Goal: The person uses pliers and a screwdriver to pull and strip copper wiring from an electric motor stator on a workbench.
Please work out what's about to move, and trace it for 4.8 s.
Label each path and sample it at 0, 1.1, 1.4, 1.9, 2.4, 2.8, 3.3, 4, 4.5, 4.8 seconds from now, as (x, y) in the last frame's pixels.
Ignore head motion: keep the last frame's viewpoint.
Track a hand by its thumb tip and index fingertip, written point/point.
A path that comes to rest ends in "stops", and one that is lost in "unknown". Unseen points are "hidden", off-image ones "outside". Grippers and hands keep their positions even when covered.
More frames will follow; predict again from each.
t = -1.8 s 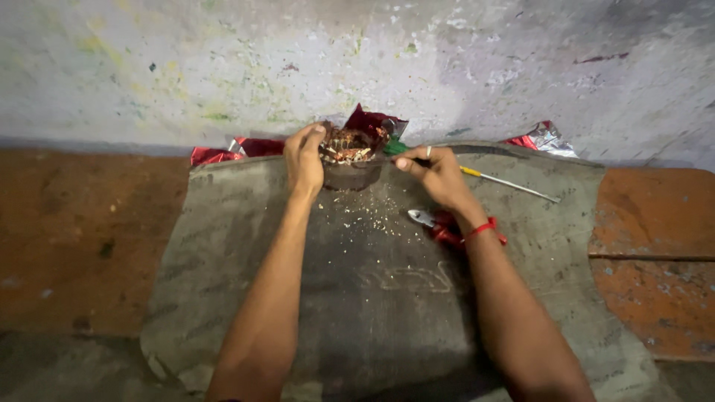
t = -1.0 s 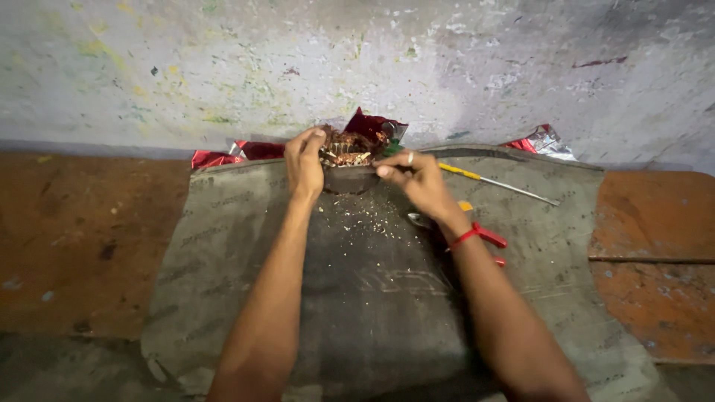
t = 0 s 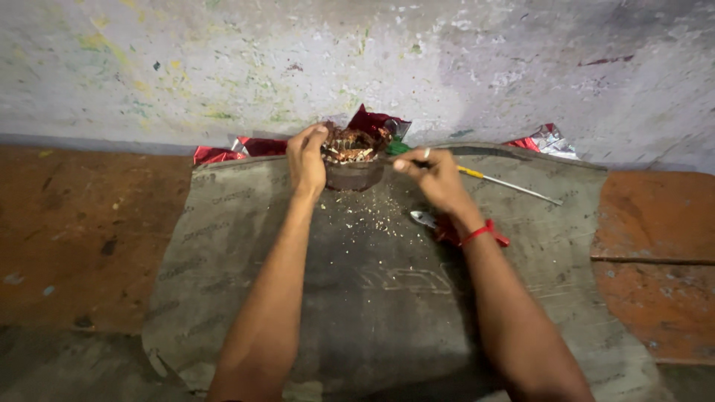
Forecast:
thin hacksaw blade: (379, 162) (380, 163) (384, 161) (364, 164) (381, 162) (385, 161) (366, 164) (385, 163) (369, 166) (385, 162)

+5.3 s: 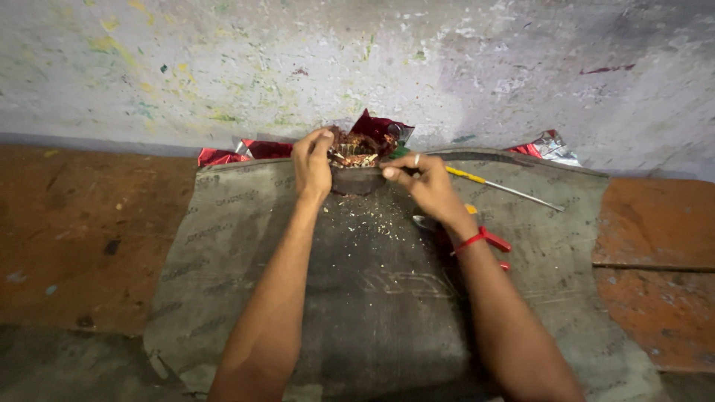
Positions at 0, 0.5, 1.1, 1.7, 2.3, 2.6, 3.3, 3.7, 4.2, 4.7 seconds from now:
thin hacksaw blade: (369, 169) (386, 168) (371, 168) (383, 166) (391, 163) (393, 163) (392, 163) (388, 165) (371, 167) (386, 166)
right hand: (389, 174)/(386, 167) (401, 168)/(398, 164) (391, 173)/(388, 168) (404, 169)/(402, 164) (406, 165)/(402, 161) (407, 164)/(404, 159) (408, 164)/(405, 159) (403, 167)/(400, 161) (394, 173)/(391, 169) (399, 167)/(397, 161)

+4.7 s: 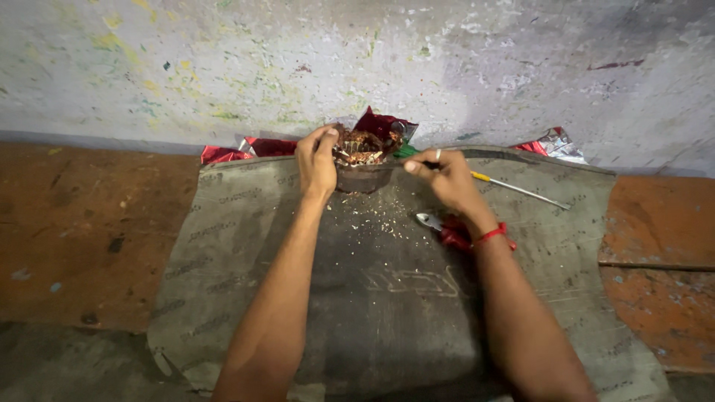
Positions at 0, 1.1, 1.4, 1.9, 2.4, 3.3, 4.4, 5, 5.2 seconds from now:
thin hacksaw blade: (390, 164) (391, 163) (391, 165) (382, 166) (379, 168) (384, 167) (373, 168) (391, 164) (388, 164)

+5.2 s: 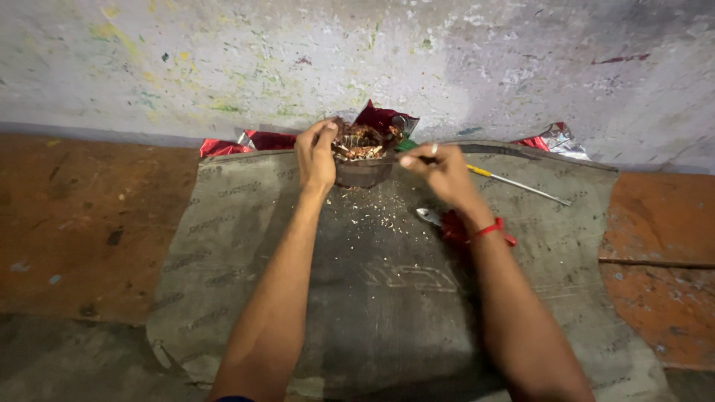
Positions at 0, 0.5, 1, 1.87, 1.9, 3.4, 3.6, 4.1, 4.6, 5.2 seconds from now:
thin hacksaw blade: (387, 160) (386, 161) (378, 161) (390, 161) (383, 161) (378, 165) (389, 164) (389, 166) (441, 187) hidden
right hand: (401, 163)/(399, 158) (404, 163)/(402, 158) (397, 165)/(395, 160) (404, 163)/(401, 158) (402, 164)/(399, 159) (398, 170)/(396, 164) (405, 167)/(403, 161) (408, 172)/(406, 165) (462, 180)/(462, 171) (449, 244)/(440, 228)

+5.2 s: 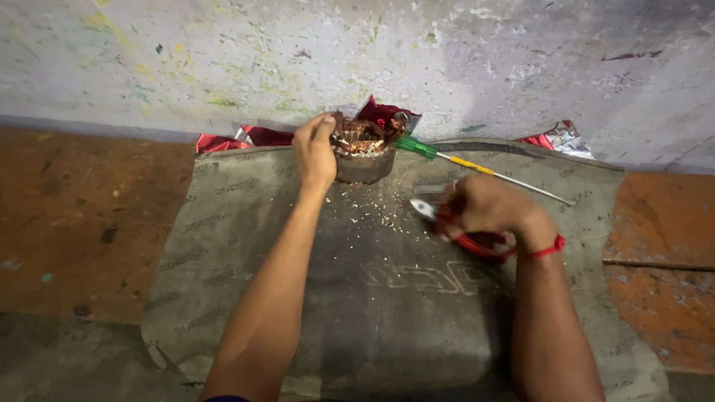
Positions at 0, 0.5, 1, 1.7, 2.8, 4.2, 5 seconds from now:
red-handled pliers: (449, 221) (443, 154) (423, 173) (453, 168) (431, 165) (434, 168) (437, 167)
left hand: (328, 118)/(331, 112) (330, 133)/(347, 104) (351, 135)/(348, 109) (339, 123)/(330, 110) (354, 128)/(346, 114) stops
right hand: (451, 238)/(441, 222) (459, 140)/(415, 132) (410, 187)/(406, 178) (466, 189)/(451, 178) (439, 168)/(436, 152) (454, 189)/(457, 150) (449, 192)/(446, 143)

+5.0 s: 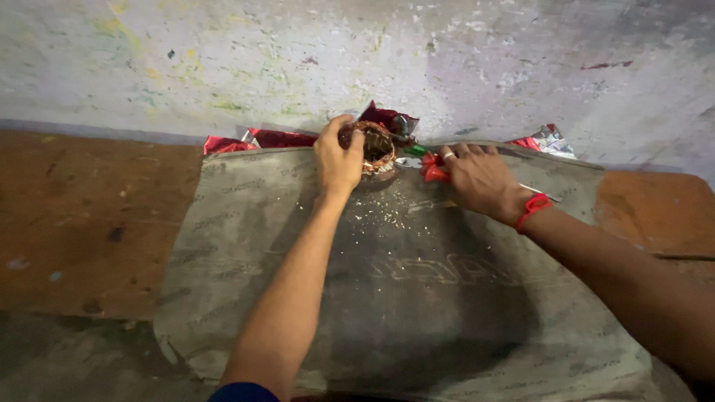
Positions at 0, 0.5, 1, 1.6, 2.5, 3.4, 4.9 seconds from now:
right hand: (447, 192)/(444, 146) (451, 197)/(438, 151) (449, 183)/(442, 154) (453, 178)/(451, 156) (445, 192)/(449, 144) (444, 188)/(446, 159) (453, 196)/(457, 163)

